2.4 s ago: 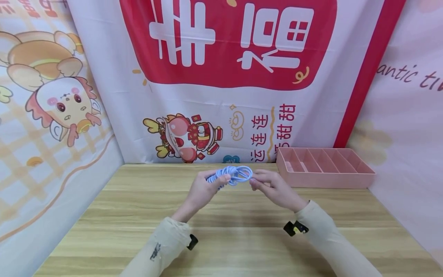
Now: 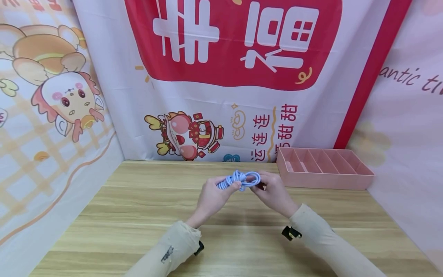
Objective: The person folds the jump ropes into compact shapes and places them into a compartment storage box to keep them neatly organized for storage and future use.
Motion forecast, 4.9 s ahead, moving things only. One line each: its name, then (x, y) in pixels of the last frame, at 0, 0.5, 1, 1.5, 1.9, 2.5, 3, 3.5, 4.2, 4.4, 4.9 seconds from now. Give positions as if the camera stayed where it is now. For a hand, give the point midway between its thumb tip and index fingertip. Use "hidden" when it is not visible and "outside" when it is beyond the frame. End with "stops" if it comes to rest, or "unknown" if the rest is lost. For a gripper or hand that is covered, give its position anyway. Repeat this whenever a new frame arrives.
light blue jump rope: (237, 181) (239, 183) (239, 182) (237, 182) (237, 182) (238, 185) (237, 183) (237, 184) (233, 175) (231, 173) (228, 171)
left hand: (236, 183) (238, 184) (237, 184) (237, 185) (235, 184) (236, 192) (233, 186) (233, 187) (234, 178) (231, 176) (225, 173)
right hand: (244, 182) (245, 188) (246, 184) (246, 185) (246, 182) (252, 181) (262, 187) (270, 189) (271, 197) (268, 200) (266, 203)

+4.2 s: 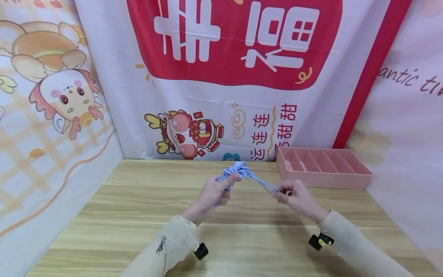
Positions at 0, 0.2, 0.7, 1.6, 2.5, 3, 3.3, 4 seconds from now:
light blue jump rope: (233, 174) (232, 171) (229, 170) (249, 189) (249, 187) (245, 187) stops
left hand: (234, 177) (232, 175) (226, 172) (247, 185) (247, 184) (245, 184) (246, 186) (245, 188)
right hand: (271, 196) (268, 198) (266, 202) (267, 180) (270, 175) (265, 186) (257, 194) (248, 197)

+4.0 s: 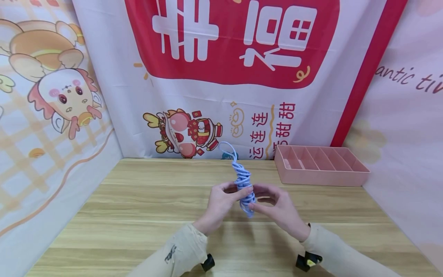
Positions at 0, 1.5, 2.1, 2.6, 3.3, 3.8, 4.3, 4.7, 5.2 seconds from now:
light blue jump rope: (244, 189) (294, 175) (309, 167) (302, 164) (291, 154) (288, 159) stops
left hand: (244, 186) (235, 185) (213, 182) (212, 179) (212, 180) (215, 185) (216, 186) (217, 188) (219, 191)
right hand: (247, 195) (294, 180) (309, 171) (301, 166) (291, 155) (284, 160) (286, 159) (290, 160) (290, 161)

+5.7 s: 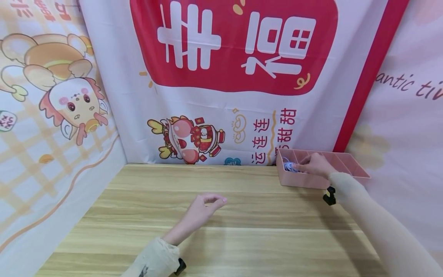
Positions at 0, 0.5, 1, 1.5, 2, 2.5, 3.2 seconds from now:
left hand: (224, 199) (225, 201) (227, 203) (228, 205) (229, 207) (227, 206) (227, 202)

